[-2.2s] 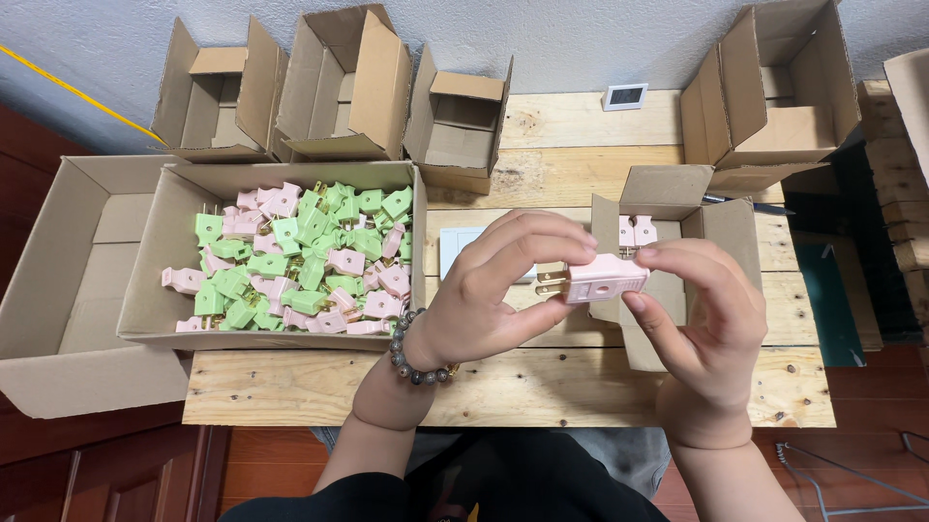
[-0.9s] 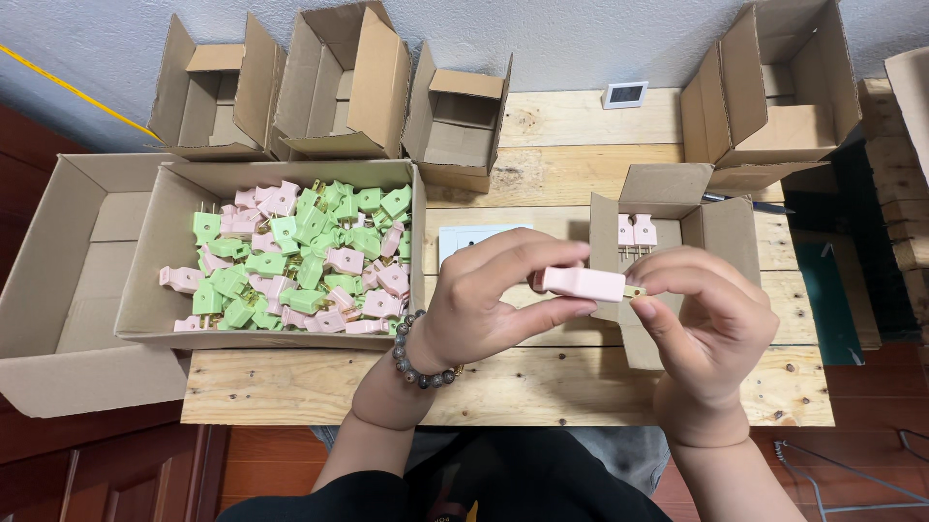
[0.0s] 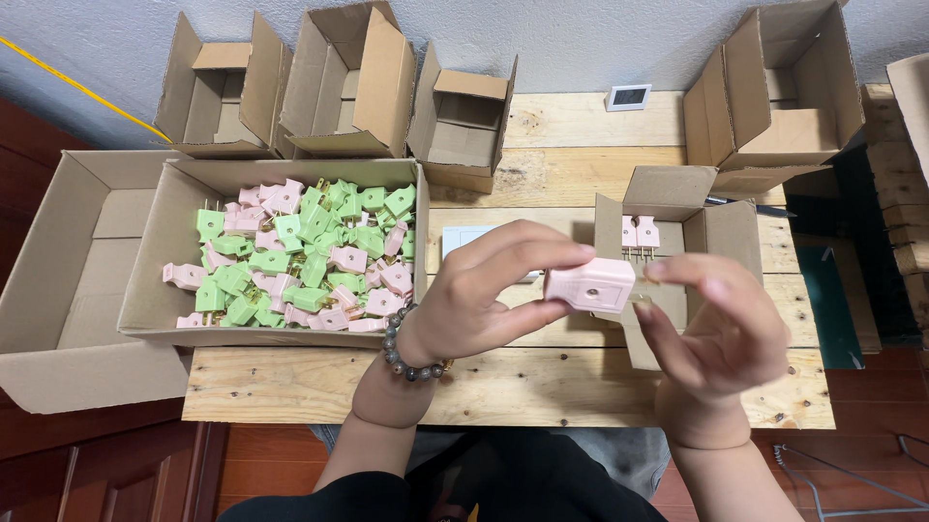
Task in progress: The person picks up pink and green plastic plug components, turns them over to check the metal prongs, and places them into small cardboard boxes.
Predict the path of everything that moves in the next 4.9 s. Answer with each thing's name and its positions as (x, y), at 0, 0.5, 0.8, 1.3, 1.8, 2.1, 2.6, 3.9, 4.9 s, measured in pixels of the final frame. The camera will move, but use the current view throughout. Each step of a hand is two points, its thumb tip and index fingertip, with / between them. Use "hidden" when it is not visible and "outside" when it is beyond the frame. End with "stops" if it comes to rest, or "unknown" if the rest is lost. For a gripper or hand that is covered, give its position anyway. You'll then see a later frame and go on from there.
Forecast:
pink two-prong plug: (592, 286) (586, 283) (595, 275) (592, 276) (597, 278) (600, 287) (604, 277) (618, 298) (630, 300)
left hand: (575, 299)/(584, 251) (569, 307)/(543, 280) (567, 297)/(578, 244) (558, 272)/(578, 232) (570, 309)/(582, 254) (559, 278)/(579, 267) (593, 314)/(595, 272) (595, 329)/(605, 282) (588, 284)/(607, 260)
right hand: (643, 296)/(713, 280) (643, 298)/(679, 254) (649, 292)/(709, 251) (635, 304)/(694, 286) (646, 298)/(675, 239) (615, 298)/(638, 275) (644, 279)/(637, 239) (644, 303)/(627, 284) (668, 330)/(610, 250)

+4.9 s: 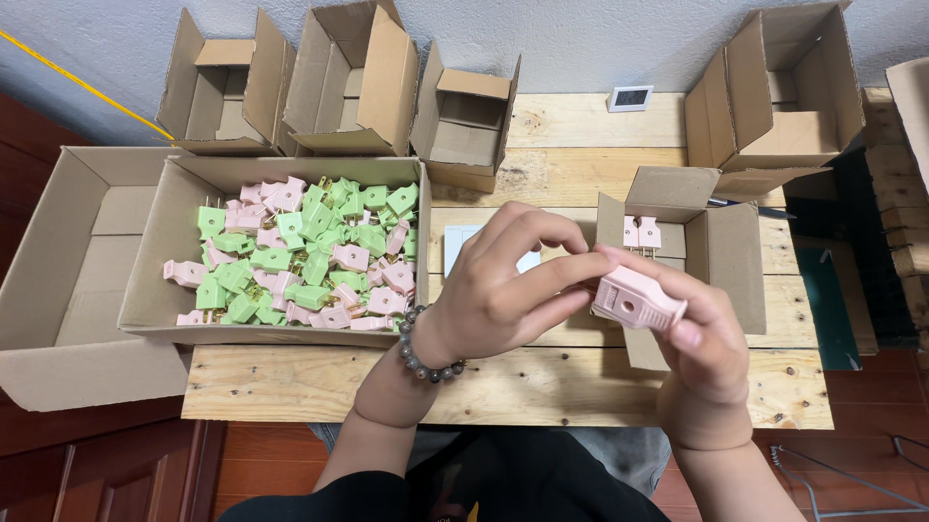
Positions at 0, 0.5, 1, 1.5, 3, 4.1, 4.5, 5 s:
pink two-prong plug: (636, 300) (630, 295) (613, 334) (481, 222) (469, 213) (477, 240) (481, 251) (551, 364)
left hand: (594, 284)/(614, 259) (592, 316)/(601, 268) (618, 380)/(655, 308) (493, 235)/(484, 206) (479, 221)/(488, 212) (469, 235)/(474, 226) (477, 267)/(494, 235) (548, 387)/(557, 328)
right hand: (673, 330)/(614, 250) (666, 302)/(607, 276) (553, 334)/(576, 297) (484, 268)/(536, 204) (485, 265)/(505, 217) (483, 268)/(504, 213) (492, 286)/(545, 226) (547, 385)/(564, 351)

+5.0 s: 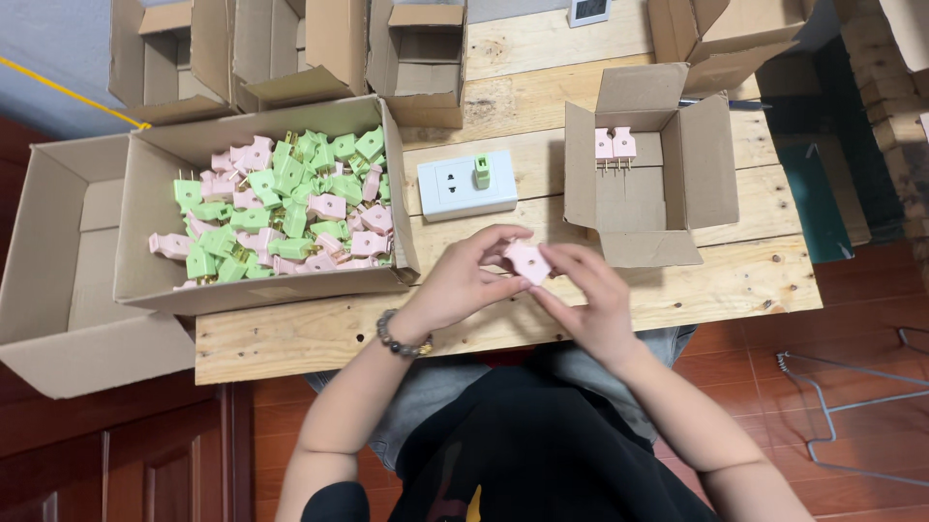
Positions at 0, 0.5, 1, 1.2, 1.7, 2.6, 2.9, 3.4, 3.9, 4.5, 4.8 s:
pink two-prong plug: (527, 262) (654, 133) (649, 132) (648, 132) (637, 131) (637, 131) (637, 131) (637, 131) (637, 131) (637, 131) hidden
pink two-prong plug: hidden hidden hidden hidden hidden (233, 176) (431, 255) (537, 132) (519, 102) (511, 131) (538, 133)
left hand: (526, 284)/(530, 230) (542, 274)/(549, 273) (538, 271)/(542, 271) (538, 272)/(542, 272) (535, 285)/(544, 279) (212, 199)/(221, 173) (408, 286)/(400, 240) (507, 153)/(512, 100) (481, 114)/(485, 60) (507, 122)/(513, 77) (511, 148)/(511, 87)
right hand: (528, 287)/(538, 249) (651, 154)/(661, 151) (650, 157)/(655, 148) (650, 154)/(656, 138) (583, 226)/(581, 235) (529, 319)/(519, 317) (686, 271)/(729, 160) (566, 167)/(591, 107) (545, 141)/(562, 79) (515, 178)/(533, 124) (557, 174)/(583, 109)

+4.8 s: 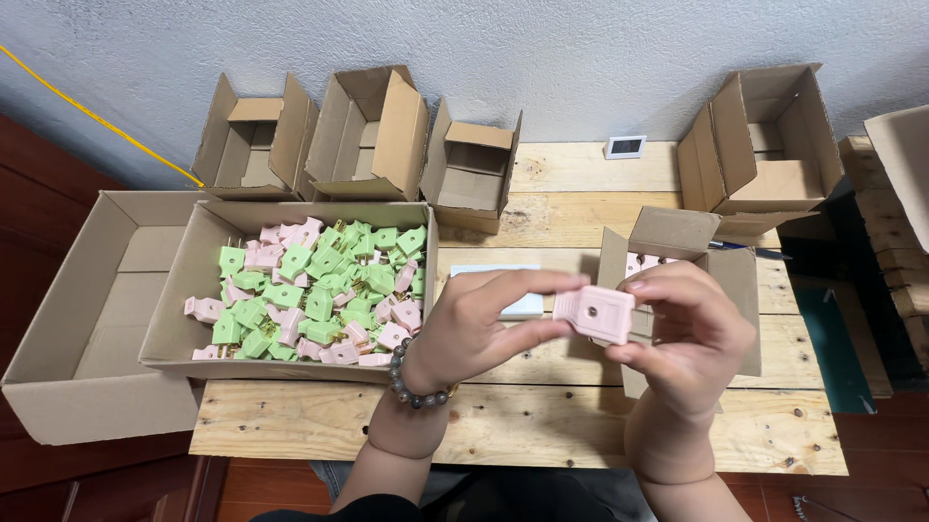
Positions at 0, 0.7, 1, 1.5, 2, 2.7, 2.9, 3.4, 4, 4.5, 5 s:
pink two-prong plug: (597, 312) (593, 302) (595, 294) (595, 293) (588, 296) (597, 311) (598, 315) (591, 304) (589, 306) (600, 313) (590, 315)
left hand: (573, 328)/(582, 279) (565, 306)/(581, 283) (567, 312)/(575, 277) (563, 306)/(568, 269) (568, 320)/(569, 288) (601, 347)/(591, 285) (602, 336)/(594, 294) (583, 327)/(569, 276) (577, 318)/(582, 281) (577, 356)/(562, 284) (572, 311)/(577, 282)
right hand: (608, 346)/(638, 288) (597, 331)/(631, 292) (602, 321)/(636, 272) (609, 323)/(641, 274) (600, 314)/(620, 263) (616, 323)/(618, 267) (617, 336)/(637, 272) (619, 318)/(633, 274) (607, 347)/(636, 317) (633, 332)/(642, 286) (591, 360)/(625, 327)

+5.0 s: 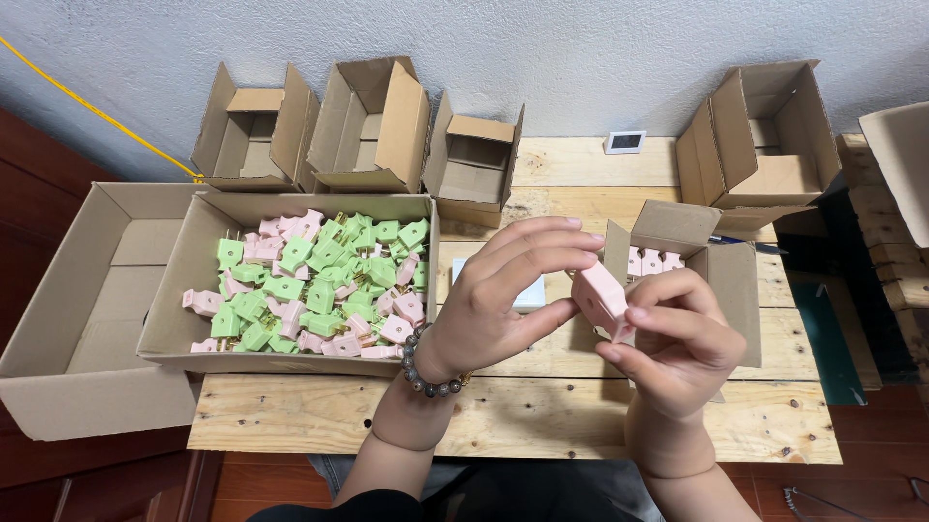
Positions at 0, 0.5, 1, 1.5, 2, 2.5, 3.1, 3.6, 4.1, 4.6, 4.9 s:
pink two-prong plug: (601, 300) (619, 292) (604, 286) (606, 289) (606, 277) (602, 280) (609, 282) (588, 292) (611, 316) (604, 289) (603, 292)
left hand: (584, 296)/(591, 265) (599, 333)/(584, 267) (593, 304)/(598, 277) (591, 329)/(567, 272) (579, 296)/(581, 251) (583, 289)/(594, 242) (590, 305)/(597, 256) (562, 277)/(563, 290) (618, 332)/(621, 307) (603, 309)/(583, 273) (589, 295)/(586, 257)
right hand: (600, 346)/(635, 312) (648, 307)/(660, 266) (624, 281)/(625, 245) (646, 304)/(639, 268) (639, 294)/(653, 258) (618, 312)/(648, 273) (636, 298)/(657, 270) (600, 314)/(625, 319) (617, 312)/(604, 279) (640, 291)/(636, 268) (606, 325)/(643, 288)

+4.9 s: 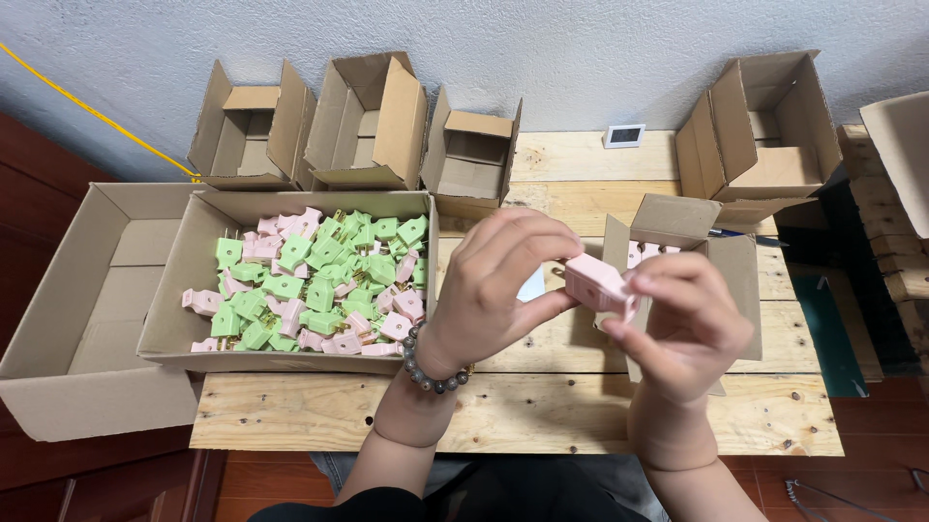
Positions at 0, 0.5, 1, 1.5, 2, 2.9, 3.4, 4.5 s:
left hand: (586, 289)/(581, 251) (593, 311)/(591, 261) (578, 306)/(582, 252) (578, 309)/(583, 245) (579, 302)/(589, 258) (575, 295)/(581, 260) (574, 289)/(585, 243) (575, 300)/(577, 255)
right hand: (603, 320)/(639, 281) (616, 316)/(652, 273) (610, 308)/(640, 270) (615, 310)/(644, 272) (648, 307)/(628, 302) (651, 269)/(625, 284) (646, 286)/(621, 306) (637, 274)/(609, 294)

